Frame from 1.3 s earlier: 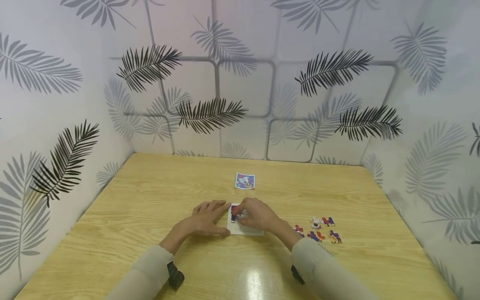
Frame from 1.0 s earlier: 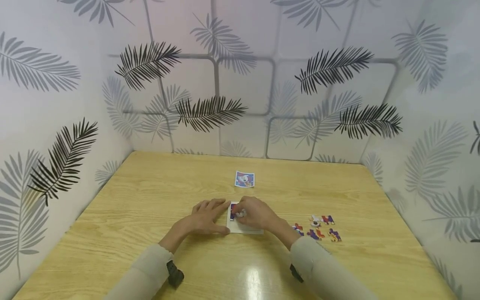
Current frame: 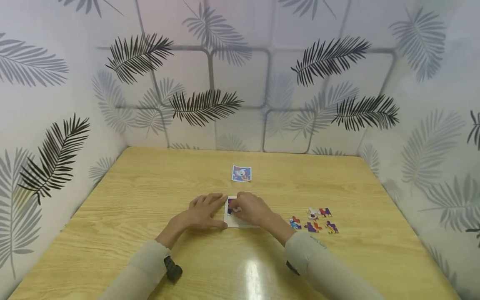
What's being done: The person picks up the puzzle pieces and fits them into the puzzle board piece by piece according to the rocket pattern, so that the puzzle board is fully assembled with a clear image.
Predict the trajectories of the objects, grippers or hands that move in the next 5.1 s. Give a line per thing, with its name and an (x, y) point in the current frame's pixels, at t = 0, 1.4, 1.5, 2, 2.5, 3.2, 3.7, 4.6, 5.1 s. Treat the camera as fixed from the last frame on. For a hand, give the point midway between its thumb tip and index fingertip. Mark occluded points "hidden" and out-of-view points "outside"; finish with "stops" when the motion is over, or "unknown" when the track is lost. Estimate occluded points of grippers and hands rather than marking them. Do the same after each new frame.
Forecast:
right hand: (234, 207) (255, 198) (259, 198) (268, 198) (281, 196) (293, 200) (303, 204) (306, 210) (304, 208)

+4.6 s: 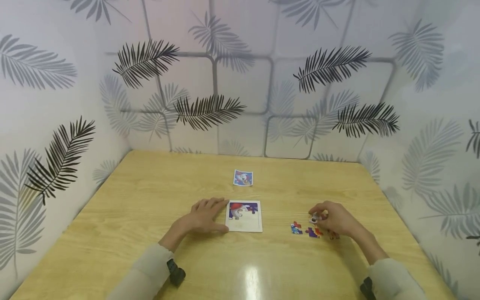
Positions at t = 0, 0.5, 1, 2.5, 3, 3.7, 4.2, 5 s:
white puzzle piece with a black spot: (315, 218) (312, 217) (303, 215) (258, 212) (249, 214) (243, 214) stops
right hand: (308, 214) (306, 213) (299, 210) (258, 209) (250, 211) (243, 211) (242, 211) (239, 211)

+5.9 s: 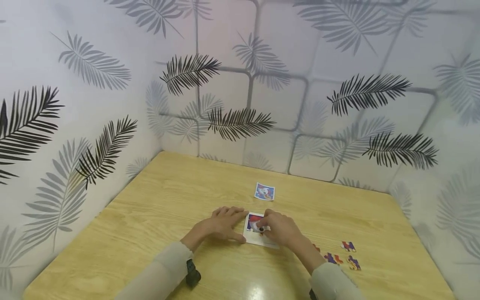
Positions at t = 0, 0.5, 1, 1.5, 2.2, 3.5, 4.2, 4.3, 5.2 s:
right hand: (260, 225) (263, 223) (273, 217) (283, 217) (296, 220) (332, 228) (342, 235) (343, 237) (345, 238)

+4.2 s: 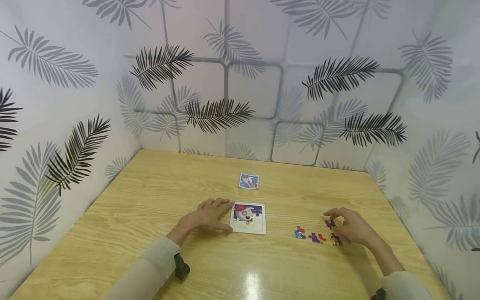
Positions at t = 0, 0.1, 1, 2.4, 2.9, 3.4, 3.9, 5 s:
red and purple puzzle piece: (331, 224) (331, 223) (331, 223) (300, 215) (286, 213) (274, 213) (263, 215) (257, 216)
right hand: (322, 216) (323, 218) (325, 219) (296, 212) (284, 210) (273, 211) (263, 212) (257, 213)

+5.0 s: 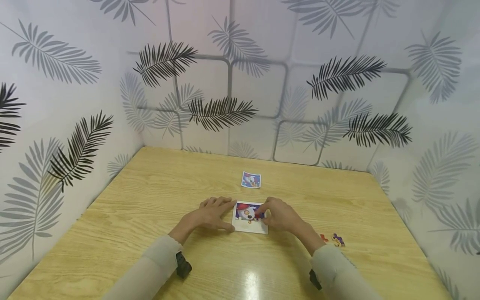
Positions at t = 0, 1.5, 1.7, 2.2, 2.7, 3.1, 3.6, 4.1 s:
blue puzzle corner piece with a red tab: (302, 234) (302, 234) (302, 234) (302, 234) (302, 234) (301, 233) (294, 228) (290, 226)
right hand: (259, 213) (277, 208) (279, 209) (288, 215) (296, 224) (297, 228) (292, 223) (288, 220)

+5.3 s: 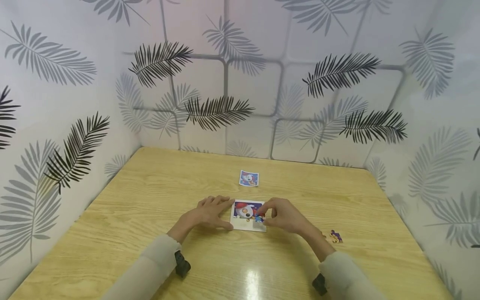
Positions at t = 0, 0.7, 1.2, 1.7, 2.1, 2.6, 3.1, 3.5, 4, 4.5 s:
blue puzzle corner piece with a red tab: (259, 219) (242, 221) (237, 222) stops
right hand: (259, 213) (244, 216) (241, 218) (240, 218) (242, 218) (248, 212) (263, 212) (278, 211) (297, 216) (311, 225)

